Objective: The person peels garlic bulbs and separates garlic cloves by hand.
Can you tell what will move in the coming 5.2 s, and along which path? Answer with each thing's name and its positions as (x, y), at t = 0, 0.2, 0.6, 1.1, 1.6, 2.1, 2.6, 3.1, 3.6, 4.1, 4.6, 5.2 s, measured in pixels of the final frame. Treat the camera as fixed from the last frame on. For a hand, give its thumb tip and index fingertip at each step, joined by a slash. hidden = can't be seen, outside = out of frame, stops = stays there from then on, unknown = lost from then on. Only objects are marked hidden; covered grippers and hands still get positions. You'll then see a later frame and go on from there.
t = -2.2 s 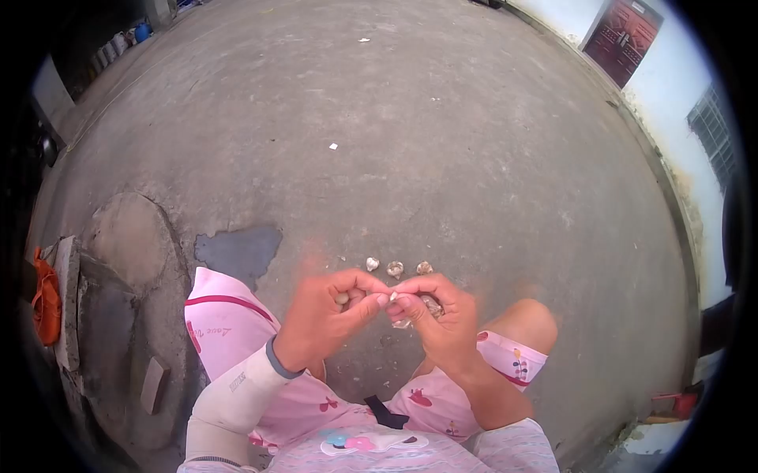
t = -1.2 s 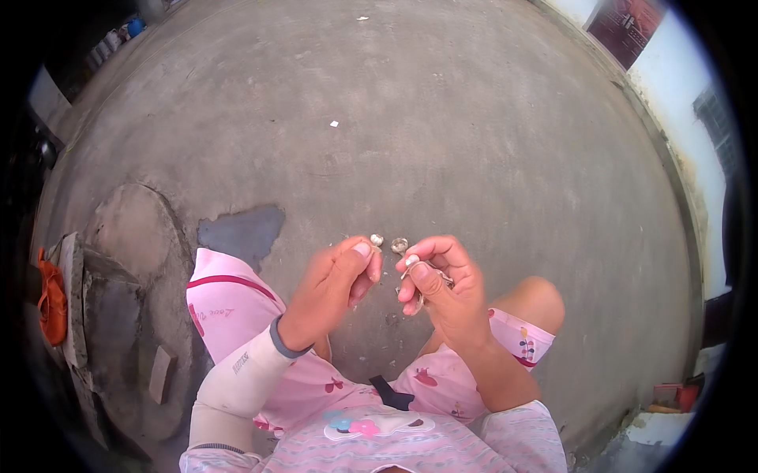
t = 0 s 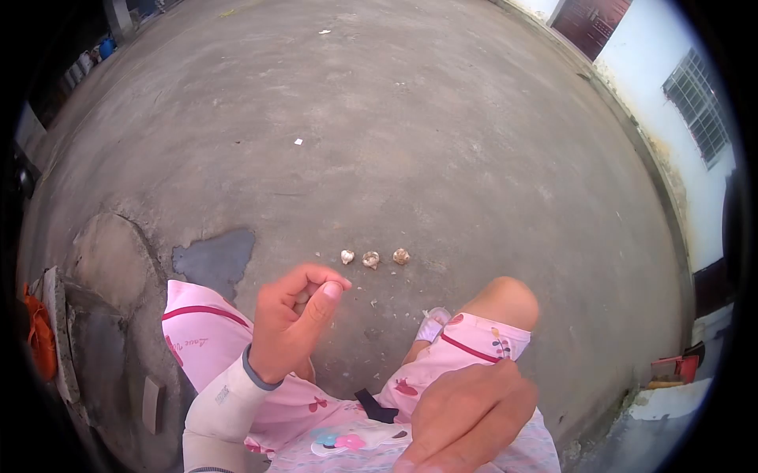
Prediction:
single garlic clove: hidden hidden hidden hidden hidden (422, 373) (449, 253) (386, 276) (361, 297) (358, 292) (364, 280) (355, 289)
partial garlic bulb: hidden hidden hidden hidden hidden (468, 356) (478, 275) (420, 289) (400, 300) (395, 300) (400, 298) (395, 306)
handful of peeled garlic cloves: (307, 300) (308, 300) (309, 306) (307, 305) (306, 304) (299, 303) (292, 302) (284, 300) (305, 302) (315, 301) hidden hidden
left hand: (334, 287)/(343, 288) (340, 287)/(346, 290) (344, 292)/(346, 298) (341, 289)/(348, 291) (334, 291)/(347, 288) (329, 290)/(321, 310) (214, 245)/(232, 249) (326, 294)/(327, 278) (343, 303)/(341, 298) (340, 302)/(338, 301) (327, 290)/(330, 300) (338, 293)/(338, 285)
right hand: (440, 454)/(424, 458) outside outside outside outside (428, 369)/(416, 359) (456, 260)/(453, 247) (396, 278)/(387, 269) (366, 300)/(362, 291) (364, 295)/(361, 286) (368, 290)/(358, 277) (360, 297)/(355, 281)

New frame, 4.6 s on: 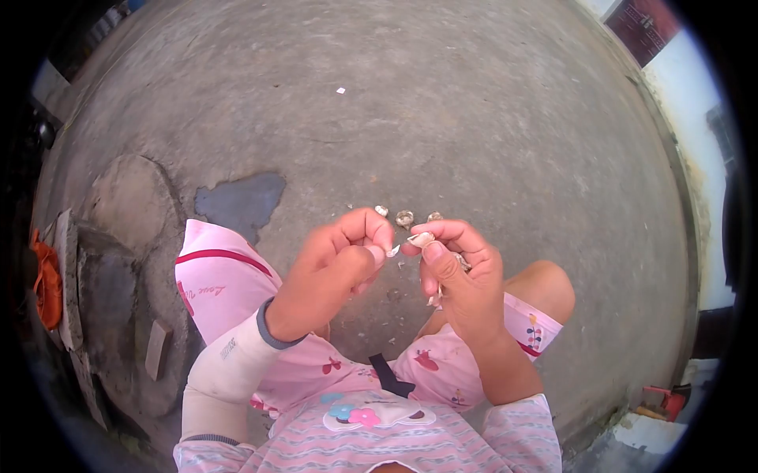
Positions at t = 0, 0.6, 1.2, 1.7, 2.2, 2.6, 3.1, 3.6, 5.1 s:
single garlic clove: (422, 239) (408, 248) (404, 248) (418, 246) (412, 247) (407, 255) (404, 252) (419, 247) (407, 255)
partial garlic bulb: (458, 264) (449, 272) (442, 278) (458, 264) (453, 265) (451, 274) (448, 275) stops
handful of peeled garlic cloves: hidden hidden hidden (334, 235) (346, 248) (349, 249) (352, 250) (343, 246) (351, 252)
left hand: (382, 244)/(382, 256) (388, 249)/(389, 240) (387, 250)/(386, 244) (367, 231)/(365, 231) (389, 252)/(392, 244) (386, 258)/(386, 254) (390, 255)/(389, 255) (384, 242)/(386, 242) (390, 259)/(390, 255)
right hand: (425, 251)/(413, 234) (411, 257)/(410, 239) (411, 256)/(409, 239) (423, 254)/(412, 239) (419, 255)/(417, 239) (419, 258)/(417, 249) (411, 262)/(411, 245) (415, 257)/(420, 238) (407, 263)/(415, 250)

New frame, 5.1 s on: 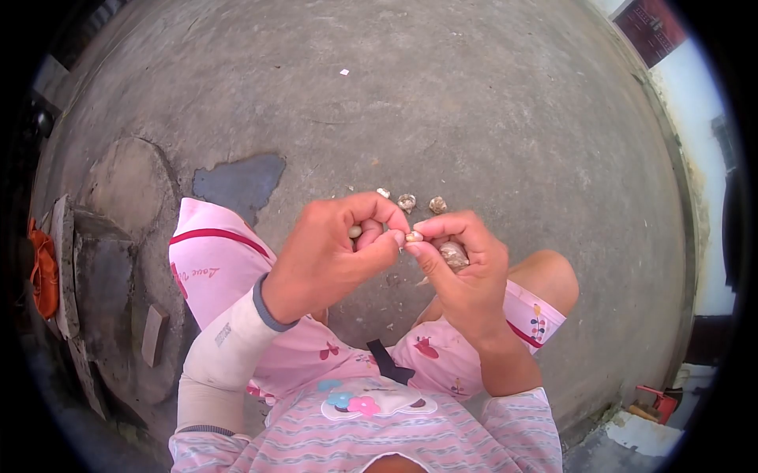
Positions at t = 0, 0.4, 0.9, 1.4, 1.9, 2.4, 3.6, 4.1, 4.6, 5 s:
single garlic clove: (413, 236) (418, 234) (438, 225) (422, 225) (406, 237) (414, 230) (421, 221) (429, 221) (419, 226) (405, 232)
partial garlic bulb: (452, 254) (456, 253) (470, 249) (461, 251) (449, 266) (457, 260) (460, 249) (463, 250) (455, 256) (443, 262)
left hand: (395, 241)/(395, 236) (399, 240)/(397, 232) (388, 230)/(387, 230) (405, 235)/(400, 226) (394, 236)/(392, 238) (401, 233)/(397, 236) (398, 235)/(394, 232) (385, 219)/(382, 219) (402, 231)/(400, 224) (388, 232)/(384, 229)
right hand: (413, 245)/(423, 231) (413, 245)/(424, 230) (440, 234)/(431, 213) (426, 237)/(422, 214) (416, 240)/(413, 224) (423, 237)/(419, 217) (432, 232)/(415, 210) (431, 227)/(421, 210) (421, 232)/(425, 216) (408, 242)/(412, 224)

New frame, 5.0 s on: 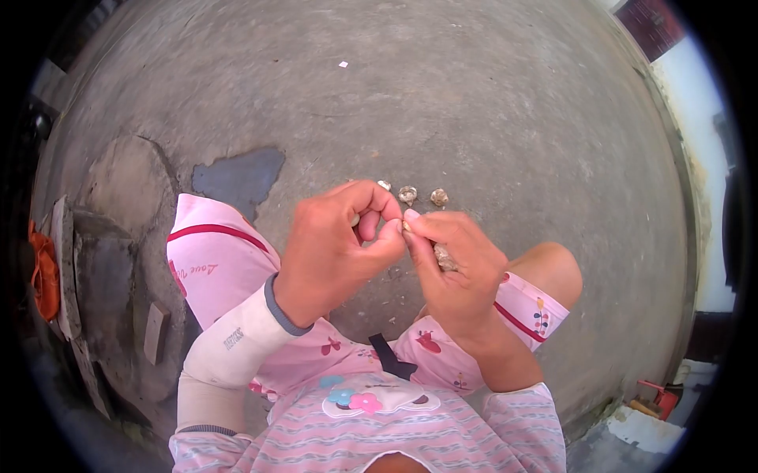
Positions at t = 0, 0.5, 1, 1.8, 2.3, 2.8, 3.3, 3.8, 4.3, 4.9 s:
single garlic clove: (406, 226) (428, 214) (412, 223) (420, 214) (420, 216) (429, 213) (422, 212) (418, 217) (423, 212) (418, 221)
partial garlic bulb: (445, 257) (467, 239) (458, 252) (460, 242) stops
left hand: (388, 226)/(385, 223) (385, 207)/(388, 206) (388, 227)/(389, 221) (403, 221)/(399, 213) (399, 221)/(399, 216) (383, 213)/(378, 211) (400, 225)/(403, 207) (390, 224)/(398, 215) (390, 211)/(387, 202) (391, 229)/(393, 219)
right hand: (409, 235)/(413, 217) (430, 223)/(424, 202) (421, 229)/(417, 213) (424, 226)/(427, 213) (421, 228)/(425, 218) (432, 221)/(427, 202) (431, 218)/(430, 209) (426, 220)/(421, 215) (437, 217)/(423, 203) (427, 226)/(423, 217)

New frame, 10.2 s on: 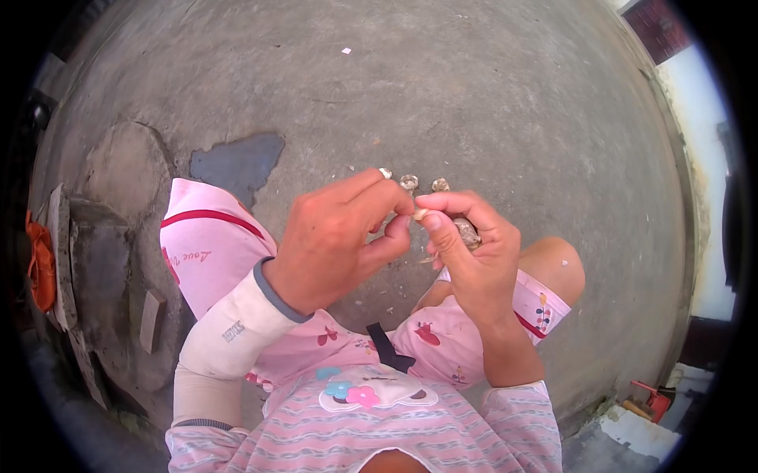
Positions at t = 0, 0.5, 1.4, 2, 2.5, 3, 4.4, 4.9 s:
partial garlic bulb: (465, 233) (466, 234) (471, 235) (462, 246) (466, 241) (473, 235) (495, 251) (396, 263)
handful of peeled garlic cloves: hidden hidden (359, 208) (360, 209) (364, 204) (386, 229) hidden hidden
left hand: (392, 219)/(399, 213) (374, 191)/(376, 197) (415, 214)/(413, 210) (409, 220)/(402, 221) (393, 212)/(388, 221) (394, 181)/(421, 216) (401, 163)/(395, 180) (314, 126)/(309, 97)
right hand: (426, 216)/(423, 206) (428, 223)/(430, 204) (424, 225)/(434, 203) (419, 229)/(428, 216) (418, 232)/(429, 213) (437, 219)/(427, 203) (518, 198)/(453, 199) (379, 222)/(371, 226)

